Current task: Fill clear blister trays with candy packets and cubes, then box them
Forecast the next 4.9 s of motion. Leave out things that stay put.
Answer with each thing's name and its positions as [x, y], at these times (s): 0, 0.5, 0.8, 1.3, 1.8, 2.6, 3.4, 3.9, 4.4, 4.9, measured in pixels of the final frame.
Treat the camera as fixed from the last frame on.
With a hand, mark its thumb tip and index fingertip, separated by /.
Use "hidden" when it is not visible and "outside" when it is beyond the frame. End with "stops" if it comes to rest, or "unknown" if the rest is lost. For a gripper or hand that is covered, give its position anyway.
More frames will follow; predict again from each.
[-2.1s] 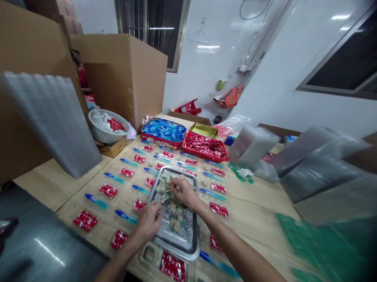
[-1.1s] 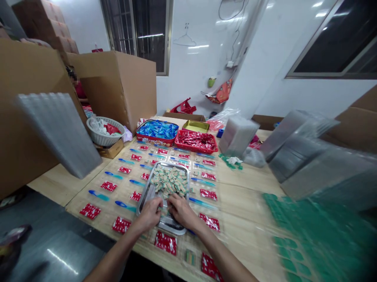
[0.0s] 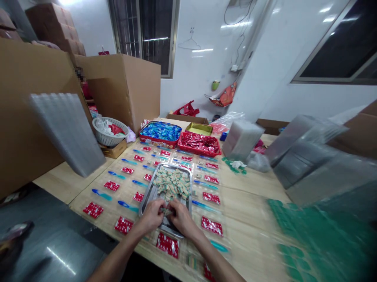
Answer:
small stack of green and beige cubes: [166, 210] [166, 213] [164, 213] [164, 211] [165, 209] [162, 207] [147, 170] [140, 172] [142, 171] [143, 170]
left hand: [159, 214]/[165, 211] [158, 216]/[164, 213] [158, 220]/[164, 213] [159, 215]/[164, 211] [159, 214]/[164, 211] [158, 214]/[164, 206] [150, 204]/[152, 200] [131, 186]/[133, 183] [133, 183]/[140, 179] [138, 180]/[141, 179]
right hand: [173, 216]/[168, 213] [172, 218]/[167, 215] [172, 218]/[167, 216] [171, 216]/[166, 213] [171, 213]/[166, 210] [168, 211]/[163, 215] [146, 172]/[148, 171] [142, 172]/[141, 172] unknown

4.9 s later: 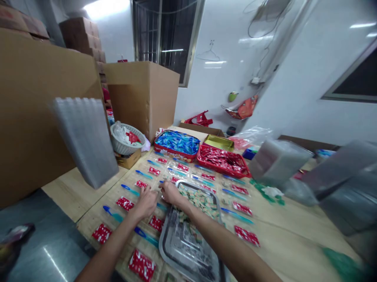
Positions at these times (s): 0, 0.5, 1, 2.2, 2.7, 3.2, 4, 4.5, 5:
small stack of green and beige cubes: hidden hidden hidden [199, 226] [193, 249] [193, 260] [195, 264] stops
left hand: [155, 201]/[158, 199] [178, 227]/[183, 221] [181, 221]/[184, 219] [183, 225]/[183, 226] [188, 257]/[193, 251] [185, 267]/[191, 258] [189, 272]/[197, 251] [188, 270]/[196, 247] [189, 272]/[198, 250]
right hand: [164, 191]/[160, 189] [192, 227]/[178, 218] [191, 217]/[182, 214] [198, 226]/[197, 225] [200, 252]/[199, 258] [202, 272]/[194, 262] [201, 276]/[190, 256] [205, 277]/[198, 268] [204, 277]/[197, 270]

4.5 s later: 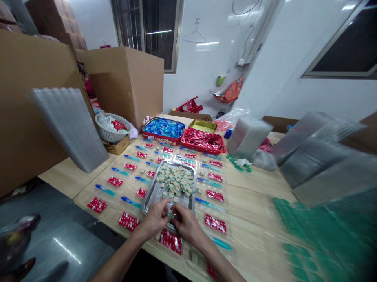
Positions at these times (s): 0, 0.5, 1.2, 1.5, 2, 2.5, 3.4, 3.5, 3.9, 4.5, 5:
small stack of green and beige cubes: [171, 212] [171, 213] [170, 213] [170, 213] [168, 210] [137, 184] [130, 187] [129, 187] [131, 189] [131, 186] [126, 186]
left hand: [165, 218]/[172, 204] [166, 219]/[174, 205] [164, 219]/[172, 206] [164, 219]/[171, 206] [164, 217]/[171, 204] [126, 210]/[130, 205] [117, 205]/[120, 202] [118, 204]/[120, 201] [122, 202]/[125, 200] [127, 201]/[134, 196] [127, 201]/[134, 195]
right hand: [177, 221]/[171, 215] [176, 220]/[171, 216] [176, 221]/[170, 217] [176, 220]/[170, 218] [175, 216]/[169, 217] [138, 186]/[138, 185] [133, 186]/[131, 187] [133, 186]/[131, 188] [139, 184]/[135, 185] [133, 185]/[133, 187] [128, 188]/[131, 189]

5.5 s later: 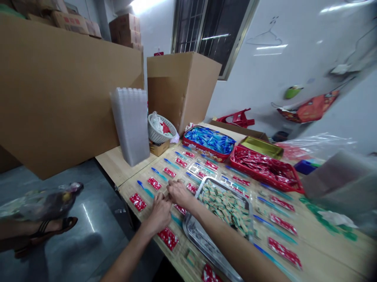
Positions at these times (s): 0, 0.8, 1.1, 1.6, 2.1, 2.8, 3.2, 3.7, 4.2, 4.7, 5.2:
small stack of green and beige cubes: [167, 190] [172, 196] [170, 194] [172, 196] stops
small stack of green and beige cubes: hidden hidden hidden hidden hidden [217, 230] [226, 236] [221, 238] [217, 230] [217, 237] [221, 236]
left hand: [168, 210]/[176, 206] [165, 209]/[171, 206] [161, 208]/[167, 208] [177, 209]/[182, 211] [204, 222]/[209, 221] [215, 233]/[214, 231] [219, 232]/[212, 229] [224, 239]/[219, 233] [207, 236]/[211, 235] [209, 241]/[217, 242] [212, 243]/[219, 245]
right hand: [170, 194]/[170, 194] [176, 189]/[174, 190] [172, 194]/[170, 194] [206, 203]/[201, 205] [216, 225]/[212, 225] [223, 238]/[223, 238] [227, 237]/[229, 236] [220, 239]/[223, 238] [224, 235]/[217, 235] [228, 247]/[218, 242] [229, 239]/[225, 241]

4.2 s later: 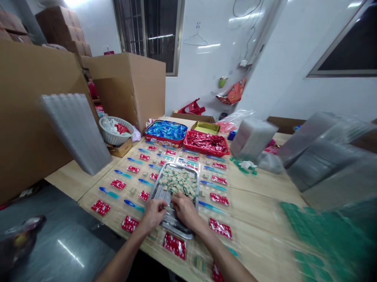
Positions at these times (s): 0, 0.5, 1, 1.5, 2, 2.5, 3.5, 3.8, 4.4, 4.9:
small stack of green and beige cubes: [171, 203] [171, 208] [176, 206] [173, 208] stops
left hand: [164, 211]/[168, 208] [166, 213]/[172, 211] [168, 214]/[173, 214] [167, 216]/[172, 214] [169, 218]/[173, 213] [169, 213]/[174, 211] [170, 215]/[173, 213] [166, 212]/[171, 211] [167, 214]/[173, 210] [169, 213]/[173, 214]
right hand: [177, 204]/[172, 207] [179, 212]/[172, 211] [181, 206]/[179, 208] [179, 212]/[174, 212] [180, 219]/[174, 214] [179, 218]/[173, 214] [180, 216]/[176, 214] [179, 216]/[175, 214] [179, 217]/[175, 213] [180, 213]/[173, 214]

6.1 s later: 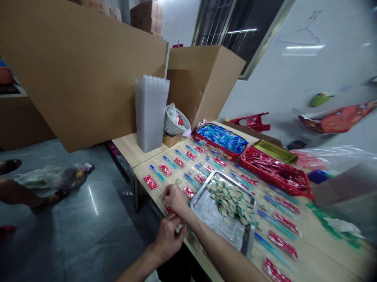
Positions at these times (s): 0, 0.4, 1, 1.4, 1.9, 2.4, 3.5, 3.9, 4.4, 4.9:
few green and beige cubes: hidden hidden hidden hidden hidden [229, 216] [227, 200] [229, 212] [234, 198] [223, 217]
left hand: [184, 227]/[188, 228] [181, 230]/[185, 230] [182, 225]/[186, 228] [185, 223]/[187, 224] [224, 210]/[223, 209] [218, 214]/[222, 217] [211, 219]/[219, 221] [213, 220]/[221, 222] stops
right hand: [167, 197]/[164, 196] [165, 198]/[162, 198] [165, 196]/[163, 197] [180, 197]/[177, 197] [234, 225]/[230, 222] [238, 229]/[232, 225] [230, 205]/[226, 204] [233, 217]/[227, 218] [237, 204]/[230, 203] [231, 224]/[223, 222]

